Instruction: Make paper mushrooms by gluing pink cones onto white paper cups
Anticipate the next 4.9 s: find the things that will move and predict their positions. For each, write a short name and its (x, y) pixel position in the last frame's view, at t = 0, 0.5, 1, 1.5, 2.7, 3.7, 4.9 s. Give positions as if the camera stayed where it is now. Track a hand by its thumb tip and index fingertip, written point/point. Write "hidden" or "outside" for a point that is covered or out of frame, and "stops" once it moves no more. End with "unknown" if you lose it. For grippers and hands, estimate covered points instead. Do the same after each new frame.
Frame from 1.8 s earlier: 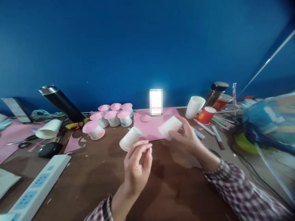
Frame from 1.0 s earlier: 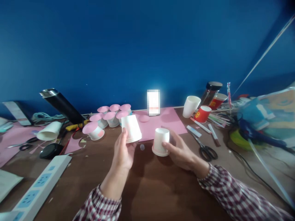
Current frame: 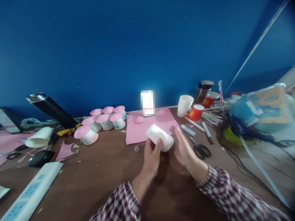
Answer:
white paper cup: (159, 137) (155, 135) (154, 135) (138, 128) (143, 131) stops
white paper cup: (170, 144) (165, 141) (165, 138) (170, 124) (174, 123) (175, 117) (178, 117)
left hand: (159, 139)/(158, 134) (149, 138)/(142, 131) (146, 137)/(146, 137) (128, 130)/(128, 130) (133, 131)/(133, 132) stops
right hand: (176, 127)/(171, 127) (166, 134)/(162, 133) (165, 133)/(161, 131) (176, 122)/(175, 123) (179, 125)/(174, 115) (175, 115)/(179, 108) (179, 116)/(180, 108)

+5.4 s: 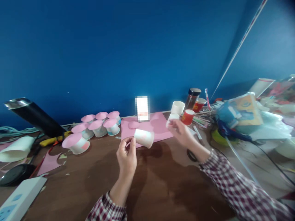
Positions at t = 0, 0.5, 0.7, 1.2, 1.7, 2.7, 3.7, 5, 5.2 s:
white paper cup: (144, 138) (148, 141) (148, 141) (148, 142) (154, 140) (152, 144) (124, 134) (149, 152) (149, 153)
left hand: (134, 139)/(134, 139) (141, 142)/(138, 136) (143, 142)/(137, 134) (143, 143)/(136, 134) (152, 148)/(146, 137) (156, 151)/(145, 138) (132, 139)/(115, 130) (153, 156)/(145, 142) (152, 157)/(145, 141)
right hand: (168, 127)/(168, 122) (157, 144)/(155, 137) (157, 144)/(156, 137) (159, 141)/(157, 136) (163, 138)/(162, 138) (164, 143)/(161, 141) (156, 146)/(154, 143) (184, 135)/(184, 134) (182, 136)/(183, 132)

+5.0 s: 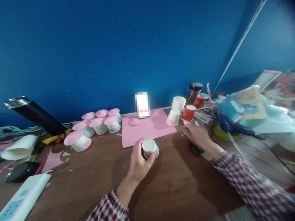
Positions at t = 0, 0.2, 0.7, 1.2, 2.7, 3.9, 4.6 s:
white glue tube: hidden hidden (188, 124) (187, 123) (163, 139) (168, 136) (165, 138)
left hand: (153, 152)/(146, 139) (153, 153)/(146, 138) (131, 145)/(138, 138) (136, 145)/(142, 140) (154, 151)/(146, 141) stops
right hand: (185, 131)/(185, 129) (183, 132)/(184, 128) (187, 125)/(189, 123) (188, 124)/(189, 121) (163, 140)/(160, 140) (166, 139)/(167, 141) (164, 140)/(164, 140)

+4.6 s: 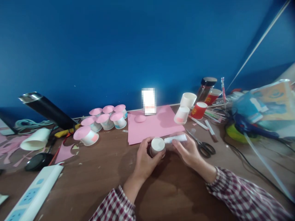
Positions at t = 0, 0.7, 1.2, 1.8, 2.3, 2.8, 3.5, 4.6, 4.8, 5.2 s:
white glue tube: (176, 139) (175, 140) (175, 140) (175, 141) (175, 142) (180, 139) (176, 146) (176, 147) (176, 149) (180, 141)
right hand: (173, 140)/(173, 139) (172, 141)/(171, 139) (171, 142)/(170, 140) (172, 143)/(170, 141) (172, 144)/(170, 143) (176, 141)/(176, 140) (171, 147)/(172, 144) (171, 148)/(171, 146) (172, 149)/(172, 148) (176, 142)/(176, 140)

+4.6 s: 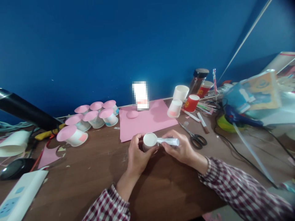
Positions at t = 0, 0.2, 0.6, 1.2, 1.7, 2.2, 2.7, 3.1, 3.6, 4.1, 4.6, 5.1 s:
white glue tube: (169, 141) (169, 143) (172, 135) (170, 139) (171, 139) (170, 139) (169, 140) (168, 140) (168, 139) (177, 125) (195, 117) (191, 121)
left hand: (157, 146)/(145, 136) (156, 145)/(145, 136) (155, 145)/(145, 136) (154, 145)/(148, 135) (154, 147)/(152, 140) (152, 146)/(154, 144) (152, 147)/(153, 140) (151, 148)/(154, 140) (152, 147)/(155, 142) (150, 147)/(155, 141) stops
right hand: (164, 142)/(164, 141) (164, 144)/(165, 143) (169, 136)/(169, 134) (166, 140)/(167, 138) (168, 140)/(169, 138) (167, 141)/(168, 139) (165, 142)/(165, 139) (164, 142)/(165, 139) (165, 140)/(165, 138) (173, 126)/(176, 124) (193, 118)/(192, 114) (191, 121)/(189, 117)

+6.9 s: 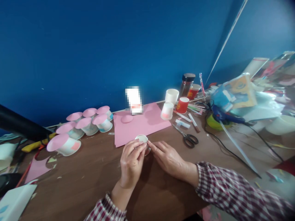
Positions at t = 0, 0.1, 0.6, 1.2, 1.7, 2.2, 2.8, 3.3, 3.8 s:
left hand: (144, 148)/(147, 144) (144, 148)/(147, 145) (144, 148)/(146, 146) (143, 148)/(147, 145) (144, 148)/(147, 144) (144, 148)/(147, 145) (145, 149)/(144, 150) (152, 159)/(154, 160) (156, 162)/(153, 170)
right hand: (155, 154)/(147, 142) (155, 155)/(146, 142) (155, 156)/(146, 143) (155, 155)/(147, 143) (155, 155)/(146, 142) (155, 155)/(146, 144) (155, 155)/(157, 156) (158, 154)/(161, 154) (168, 136)/(170, 140)

